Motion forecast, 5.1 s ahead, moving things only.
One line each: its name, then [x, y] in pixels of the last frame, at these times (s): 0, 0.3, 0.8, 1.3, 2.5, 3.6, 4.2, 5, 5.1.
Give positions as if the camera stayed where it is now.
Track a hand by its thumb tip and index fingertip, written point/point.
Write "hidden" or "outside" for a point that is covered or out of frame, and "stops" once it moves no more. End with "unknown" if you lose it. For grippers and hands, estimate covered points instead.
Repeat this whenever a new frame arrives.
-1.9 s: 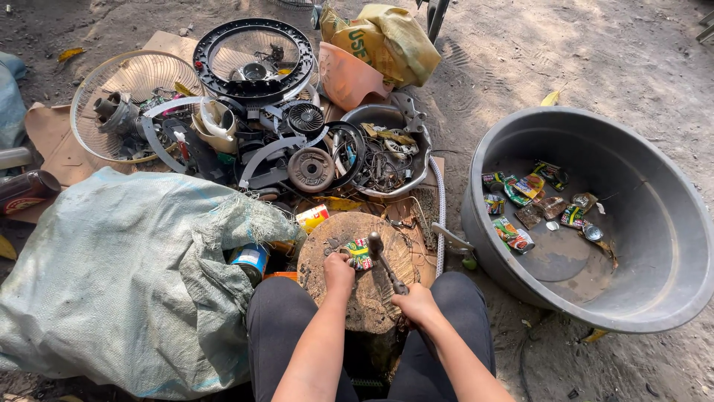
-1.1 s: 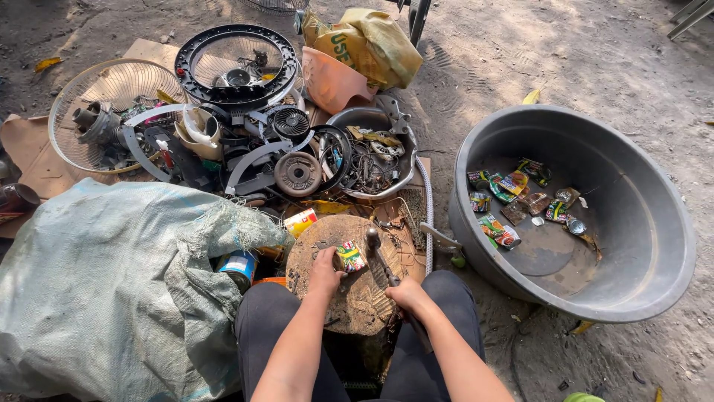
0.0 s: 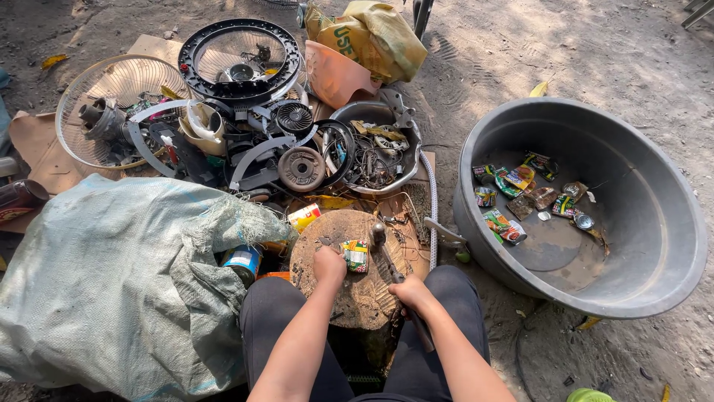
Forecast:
dark metal hammer: [393, 268] [394, 262] [370, 266] [381, 250] [377, 269] [380, 276] [380, 267] stops
right hand: [393, 290]/[398, 295] [393, 286]/[398, 292] [367, 290]/[370, 295] [378, 278]/[383, 286] [372, 294]/[381, 299] [382, 305]/[388, 306] [378, 294]/[380, 300] [380, 298]/[386, 301] [382, 291]/[387, 295]

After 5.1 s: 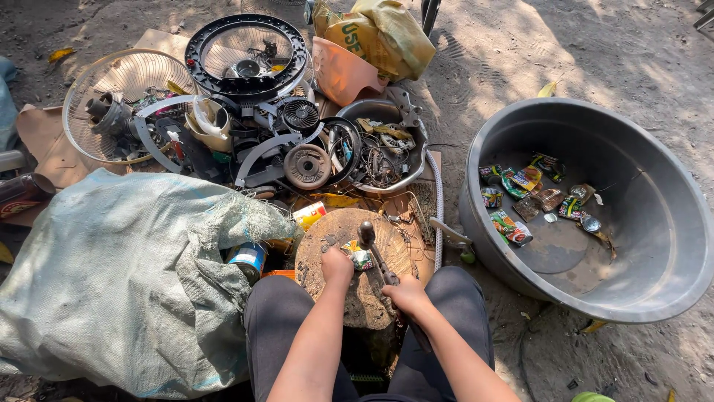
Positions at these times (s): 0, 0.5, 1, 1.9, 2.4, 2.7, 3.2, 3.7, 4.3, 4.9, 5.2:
dark metal hammer: [384, 268] [382, 270] [384, 271] [383, 273] [385, 274] [385, 274] [387, 260] [384, 272] [373, 281] [380, 280] [379, 276]
right hand: [386, 293]/[391, 296] [382, 296]/[388, 295] [384, 294]/[389, 294] [383, 297]/[387, 300] [386, 297]/[388, 302] [384, 298]/[389, 301] [388, 285]/[394, 296] [375, 292]/[385, 298] [371, 298]/[376, 308] [376, 298]/[380, 308] [376, 294]/[380, 304]

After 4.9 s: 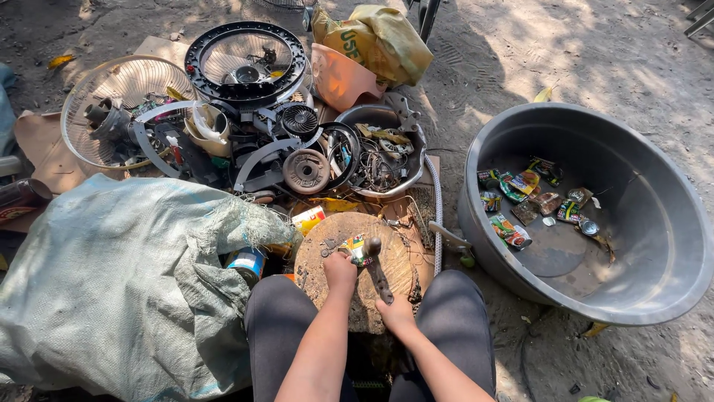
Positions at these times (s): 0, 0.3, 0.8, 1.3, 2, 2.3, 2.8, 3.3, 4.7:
dark metal hammer: [383, 284] [382, 279] [377, 275] [387, 283] [383, 284] [382, 288] [388, 270] [388, 280] [393, 277]
right hand: [379, 301]/[383, 312] [380, 297]/[383, 307] [372, 293]/[378, 301] [389, 305]/[394, 312] [384, 304]/[390, 311] [382, 306]/[391, 310] [385, 289]/[388, 301] [388, 301]/[399, 313] [392, 299]/[398, 311]

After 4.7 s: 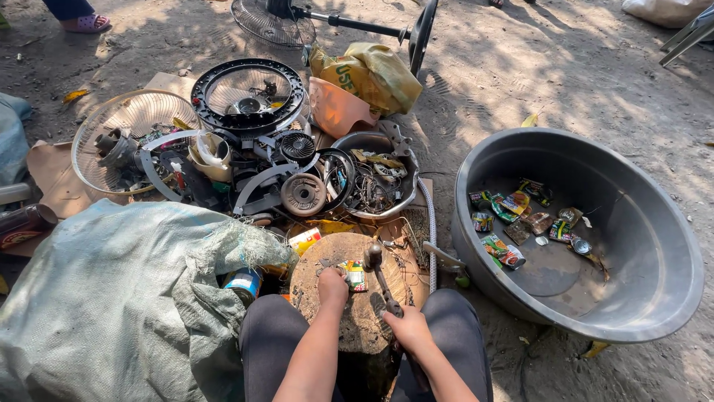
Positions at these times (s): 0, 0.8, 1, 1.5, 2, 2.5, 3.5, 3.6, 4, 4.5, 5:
crushed can with green, yellow and red label: [354, 276] [354, 277] [355, 277] [353, 277] [355, 278] [339, 275] [350, 283] stops
left hand: [341, 277]/[344, 280] [341, 277]/[341, 281] [341, 279]/[341, 282] [339, 282]/[342, 285] [344, 279]/[351, 274] [338, 285]/[334, 285] [334, 294]/[339, 288] [336, 303]/[337, 290] [339, 313]/[338, 286] [336, 317]/[342, 295] [333, 318]/[340, 294]

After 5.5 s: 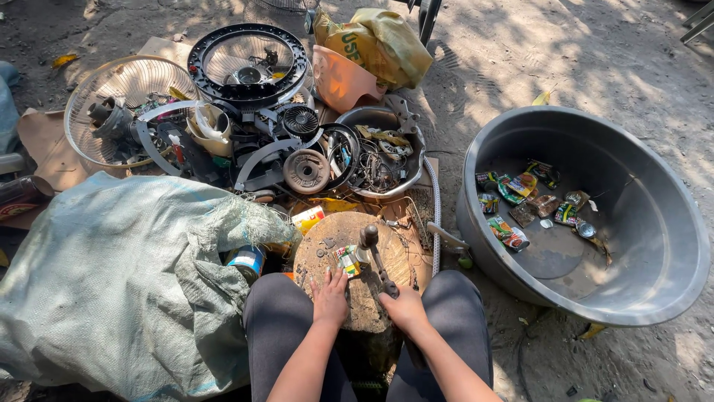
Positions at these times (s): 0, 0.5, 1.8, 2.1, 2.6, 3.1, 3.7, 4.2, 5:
dark metal hammer: [384, 276] [382, 289] [397, 284] [406, 275] [397, 274] [389, 272] [393, 272] [406, 260] [395, 273]
left hand: [337, 297]/[344, 274] [335, 297]/[339, 274] [349, 288]/[350, 269] [347, 293]/[353, 275] [345, 295]/[352, 272] stops
right hand: [385, 298]/[391, 307] [384, 309]/[389, 317] [393, 304]/[396, 312] [405, 300]/[410, 309] [392, 298]/[396, 304] [385, 292]/[388, 298] [387, 293]/[390, 299] [401, 285]/[407, 292] [391, 294]/[393, 305]

